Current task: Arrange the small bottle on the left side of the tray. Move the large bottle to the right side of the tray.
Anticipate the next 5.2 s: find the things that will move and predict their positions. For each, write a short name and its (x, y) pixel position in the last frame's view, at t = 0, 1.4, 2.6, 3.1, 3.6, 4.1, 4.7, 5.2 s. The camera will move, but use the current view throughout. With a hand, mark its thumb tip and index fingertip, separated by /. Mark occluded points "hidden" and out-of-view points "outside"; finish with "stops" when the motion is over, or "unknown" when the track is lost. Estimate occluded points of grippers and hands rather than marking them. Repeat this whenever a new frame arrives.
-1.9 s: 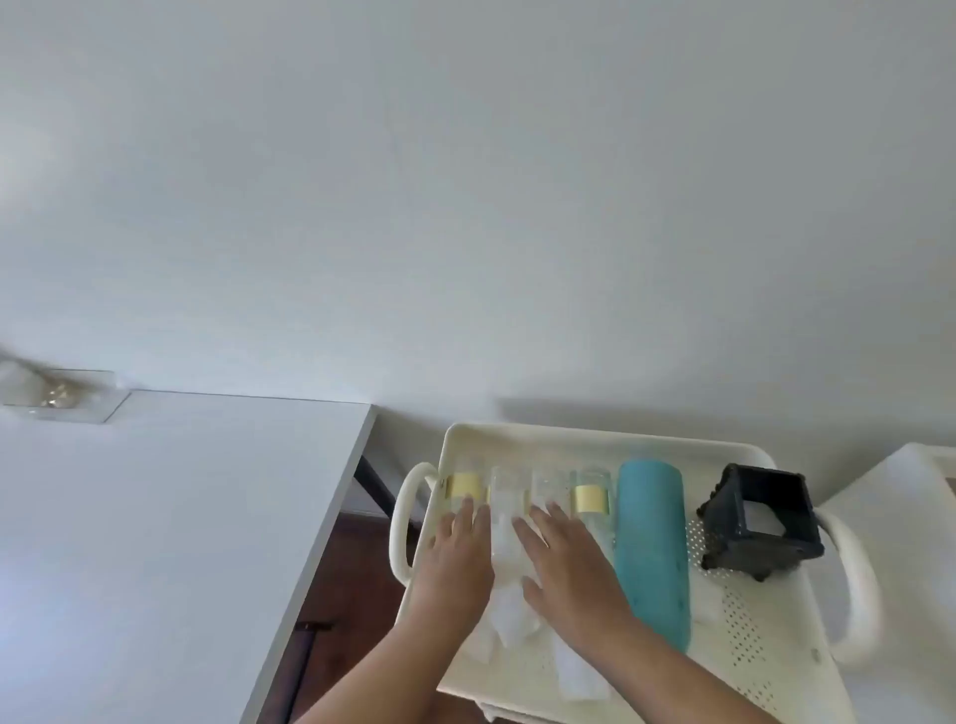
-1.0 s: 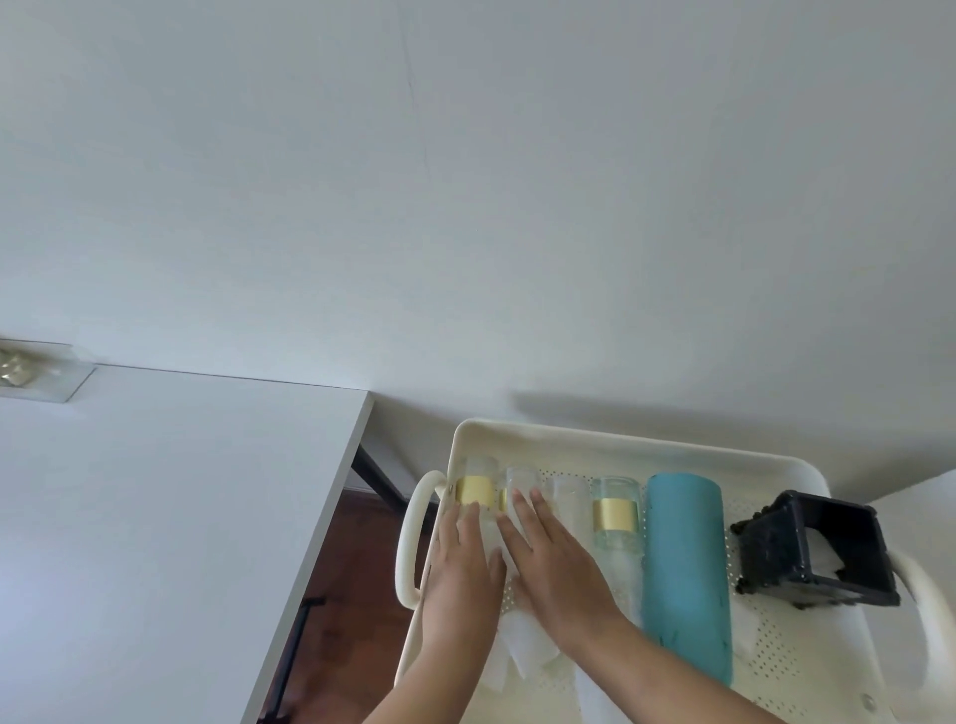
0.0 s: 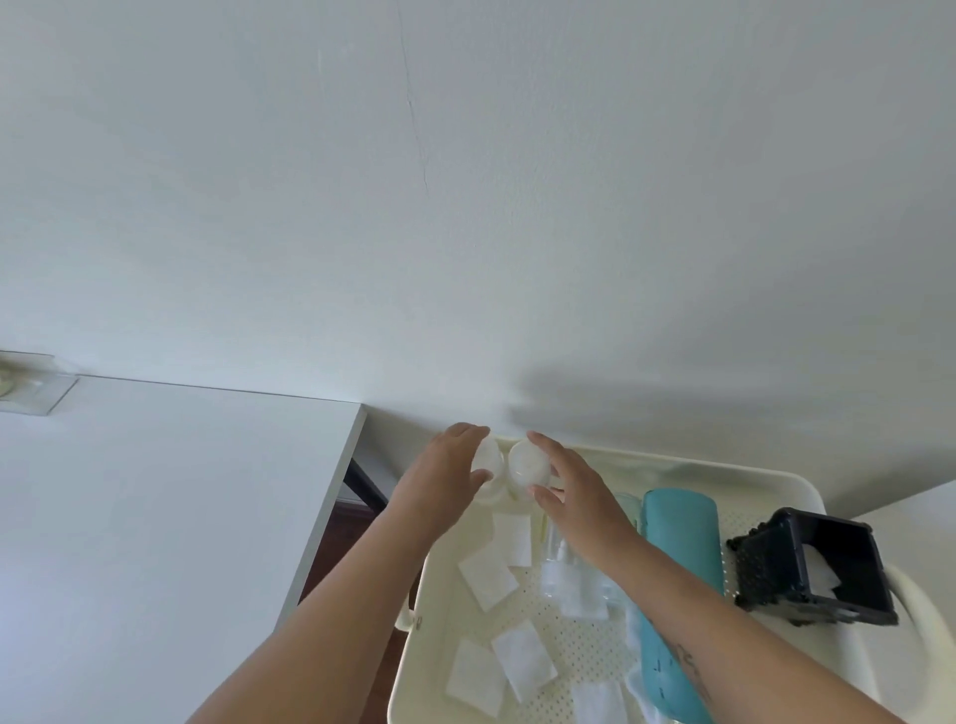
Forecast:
small clear bottle with white cap: (557, 560) (569, 545) (589, 516) (591, 495) (592, 473) stops
small greenish bottle with yellow label: (627, 511) (616, 533) (627, 518) (620, 495) (618, 481) (629, 484) (638, 487) (638, 487)
large teal bottle with gold cap: (681, 575) (681, 575) (681, 575) (681, 575) (681, 575) (681, 575) (693, 591) (694, 596)
left hand: (486, 468)/(485, 422) (572, 597)/(546, 541) (575, 523)/(573, 482) (585, 502)/(586, 451) (582, 480)/(587, 432) (592, 492)/(594, 444) (617, 508)/(628, 454) (610, 511)/(628, 453)
right hand: (531, 486)/(526, 434) (589, 583)/(608, 524) (622, 525)/(619, 489) (621, 505)/(620, 455) (620, 492)/(623, 446) (630, 514)/(644, 463) (632, 660)/(698, 604) (633, 669)/(709, 607)

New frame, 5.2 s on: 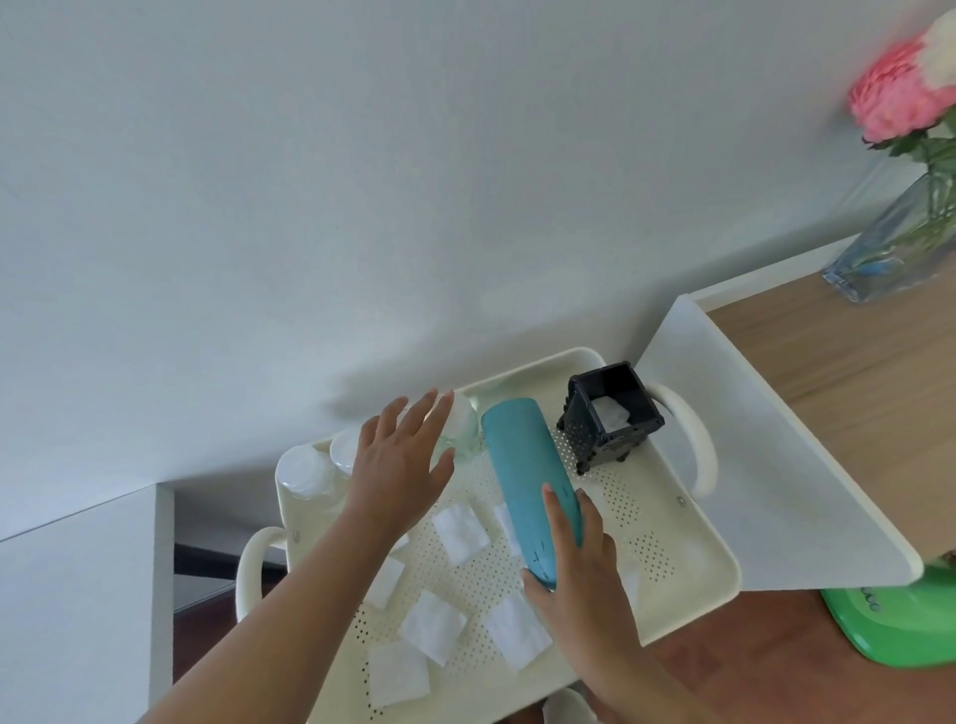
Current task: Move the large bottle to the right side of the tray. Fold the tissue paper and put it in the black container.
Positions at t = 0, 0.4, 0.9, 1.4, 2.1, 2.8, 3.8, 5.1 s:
large teal bottle with gold cap: (532, 485) (535, 484) (545, 477) (520, 434) (511, 385) stops
left hand: (448, 453)/(442, 394) (472, 485)/(467, 425) (519, 522)/(531, 453) (522, 487)/(507, 408) (510, 413)/(491, 352) (518, 414)/(493, 349) (520, 416)/(492, 348) (383, 583)/(368, 560)
right hand: (521, 571)/(550, 486) (528, 571)/(551, 488) (538, 571)/(559, 487) (529, 484)/(540, 433) (515, 358)/(513, 311) (524, 369)/(533, 314) (581, 405)/(573, 361) (477, 550)/(461, 529)

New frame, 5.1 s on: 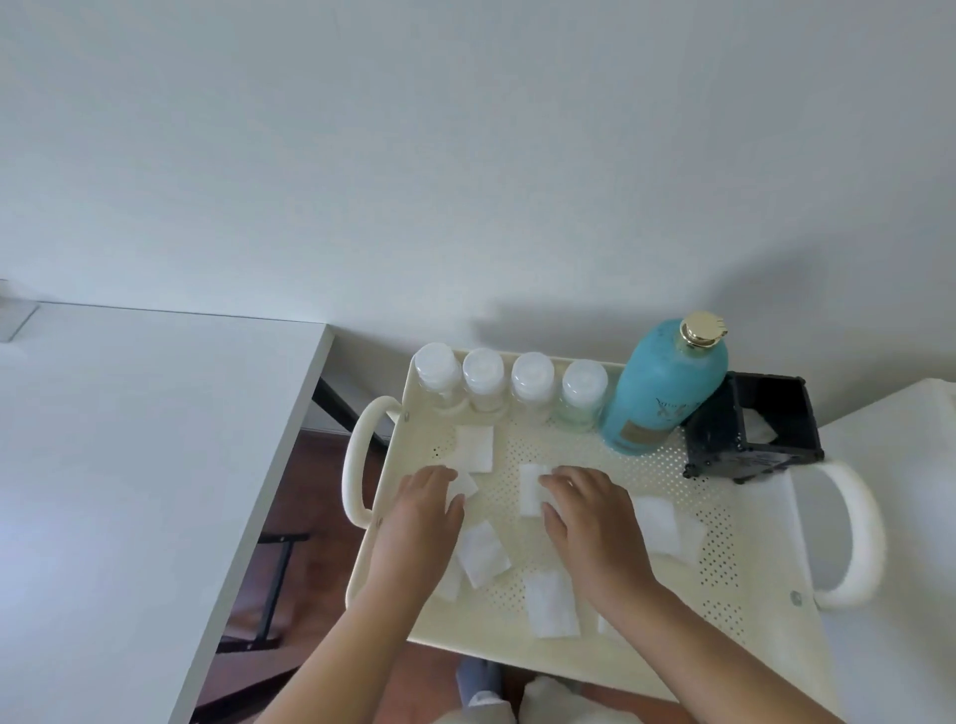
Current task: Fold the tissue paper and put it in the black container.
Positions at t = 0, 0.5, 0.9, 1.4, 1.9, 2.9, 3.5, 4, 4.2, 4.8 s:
white square tissue pad: (462, 487) (458, 481) (454, 493) (501, 497) (690, 456) (750, 453) (764, 442) (794, 442) (805, 425) (789, 416)
white square tissue pad: (535, 490) (530, 489) (539, 496) (623, 502) (832, 411) (777, 415) (822, 410) (822, 410) hidden hidden
left hand: (459, 493)/(453, 467) (450, 469)/(444, 443) (451, 479)/(449, 479) (502, 483)/(494, 485) (650, 447)/(644, 443) (708, 448)/(700, 447) (725, 439)/(719, 443) (745, 441)/(743, 441) (721, 440)/(704, 436) (619, 506)/(608, 469)
right hand: (549, 515)/(544, 489) (536, 487)/(541, 451) (545, 491)/(548, 490) (639, 493)/(639, 476) (828, 389)/(820, 382) (801, 415)/(788, 417) (829, 407)/(809, 425) (814, 426)/(809, 425) (816, 407)/(814, 409) (794, 400)/(788, 404)

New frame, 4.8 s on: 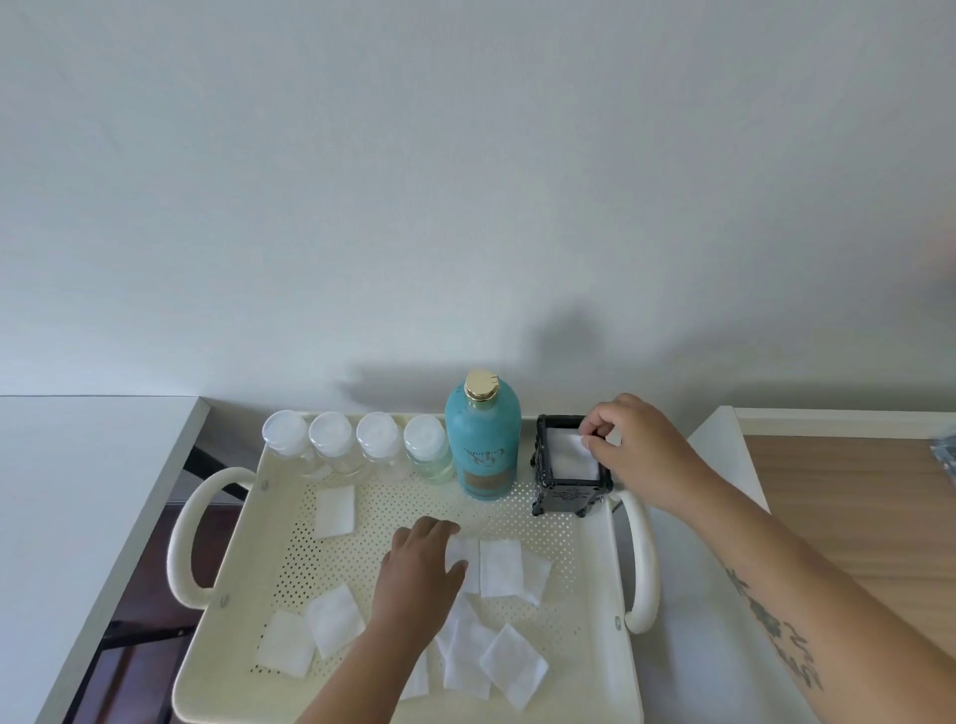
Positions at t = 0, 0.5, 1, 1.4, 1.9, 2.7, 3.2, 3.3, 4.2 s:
white square tissue pad: (465, 564) (465, 565) (457, 565) (451, 568) (448, 566) (522, 492) (568, 456) (578, 444) (563, 455)
left hand: (466, 552)/(459, 517) (466, 551)/(462, 527) (452, 552)/(455, 538) (440, 549)/(446, 533) (437, 552)/(433, 538) (507, 484)/(508, 476) (499, 497)/(495, 484) (488, 516)/(484, 506) (495, 548)/(493, 528)
right hand: (588, 437)/(584, 441) (568, 465)/(575, 478) (557, 465)/(571, 479) (558, 465)/(567, 482) (582, 461)/(576, 477) (536, 494)/(533, 471) (585, 441)/(581, 445) (596, 430)/(595, 436) (585, 453)/(573, 446)

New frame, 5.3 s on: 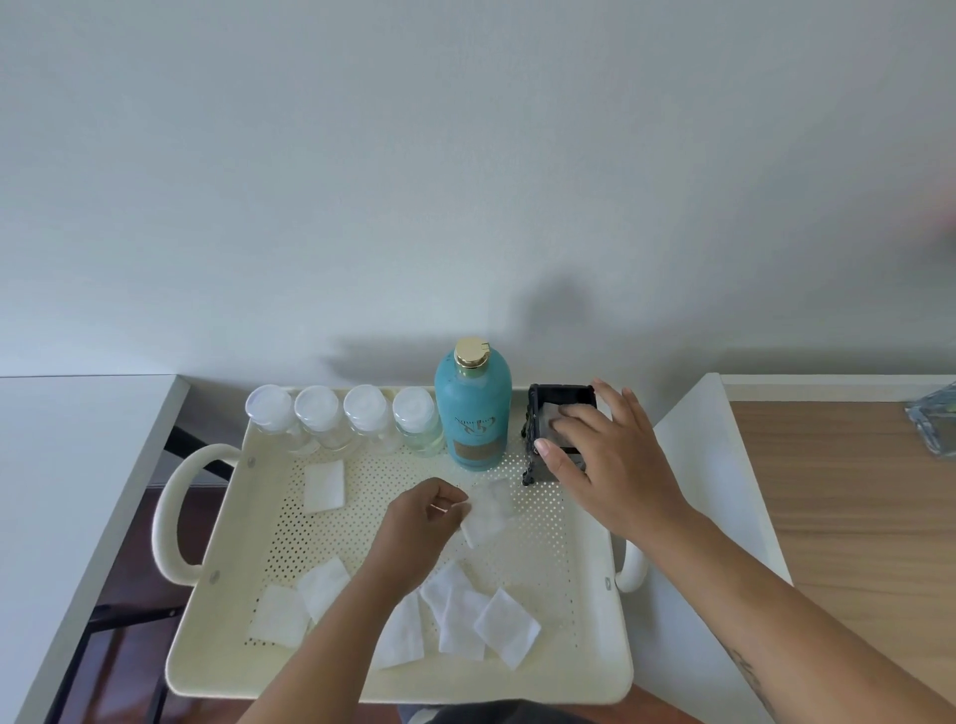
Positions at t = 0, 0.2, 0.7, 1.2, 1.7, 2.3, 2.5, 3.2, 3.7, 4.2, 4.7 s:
white square tissue pad: (488, 508) (478, 519) (461, 540) (450, 545) (441, 513) (489, 479) (488, 479) (499, 465) (534, 435) (564, 421) (562, 425)
white square tissue pad: (528, 545) (528, 545) (528, 545) (476, 527) (493, 489) (565, 408) (558, 420) (558, 421) hidden hidden hidden
left hand: (463, 503)/(462, 503) (448, 510)/(451, 511) (433, 535)/(440, 533) (423, 538)/(434, 530) (412, 518)/(419, 514) (459, 487)/(469, 483) (459, 488)/(467, 482) (472, 472)/(479, 467) (514, 452)/(514, 451) (429, 540)/(427, 522) (437, 586)/(427, 559)
right hand: (546, 438)/(556, 431) (554, 439)/(553, 426) (508, 510)/(501, 507) (483, 522)/(479, 509) (504, 499)/(518, 501) (570, 409)/(577, 387) (574, 421)/(573, 421) (553, 432)/(558, 451) (554, 431)/(551, 419) (574, 393)/(570, 401) (571, 406)/(572, 403)

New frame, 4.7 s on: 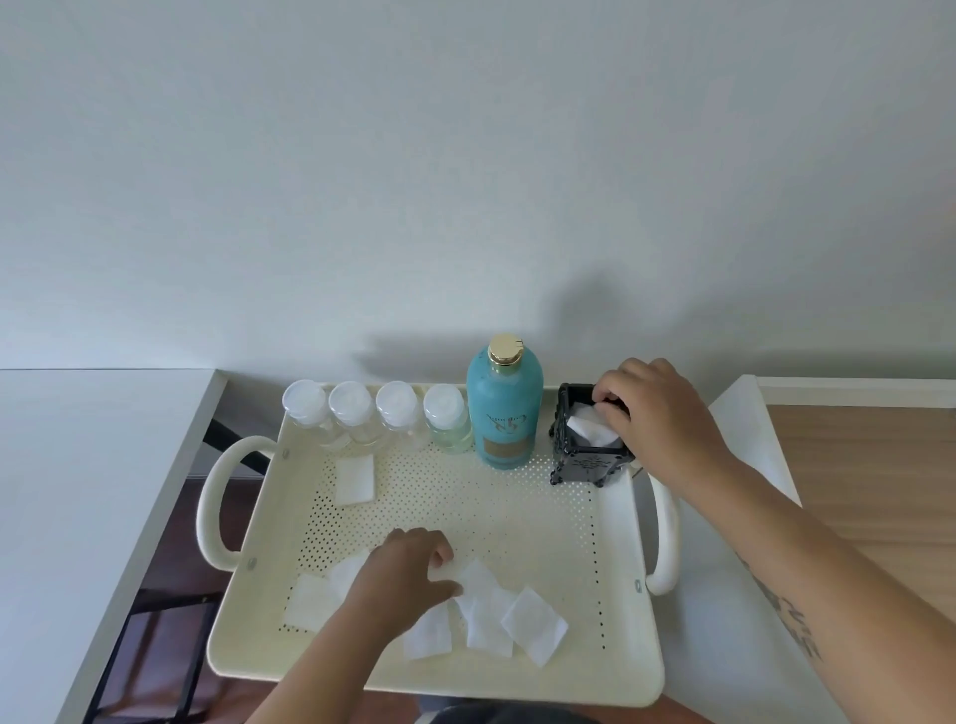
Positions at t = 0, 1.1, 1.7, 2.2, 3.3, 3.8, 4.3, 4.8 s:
white square tissue pad: (474, 585) (472, 554) (443, 506) (458, 499) (484, 453) (493, 446) (503, 445) (549, 463)
white square tissue pad: (488, 625) (485, 574) (457, 517) (491, 505) (586, 415) stops
left hand: (465, 581)/(455, 554) (459, 540)/(461, 526) (428, 497)/(430, 490) (450, 496)/(458, 492) (471, 462)/(484, 446) (485, 464)/(484, 462) (498, 464)/(493, 466) (541, 485)/(542, 478)
right hand: (602, 405)/(603, 402) (576, 442)/(584, 440) (590, 437)/(590, 419) (505, 502)/(510, 485) (612, 410)/(609, 404) (584, 450)/(589, 444) (585, 454)/(596, 454) (565, 462)/(562, 463)

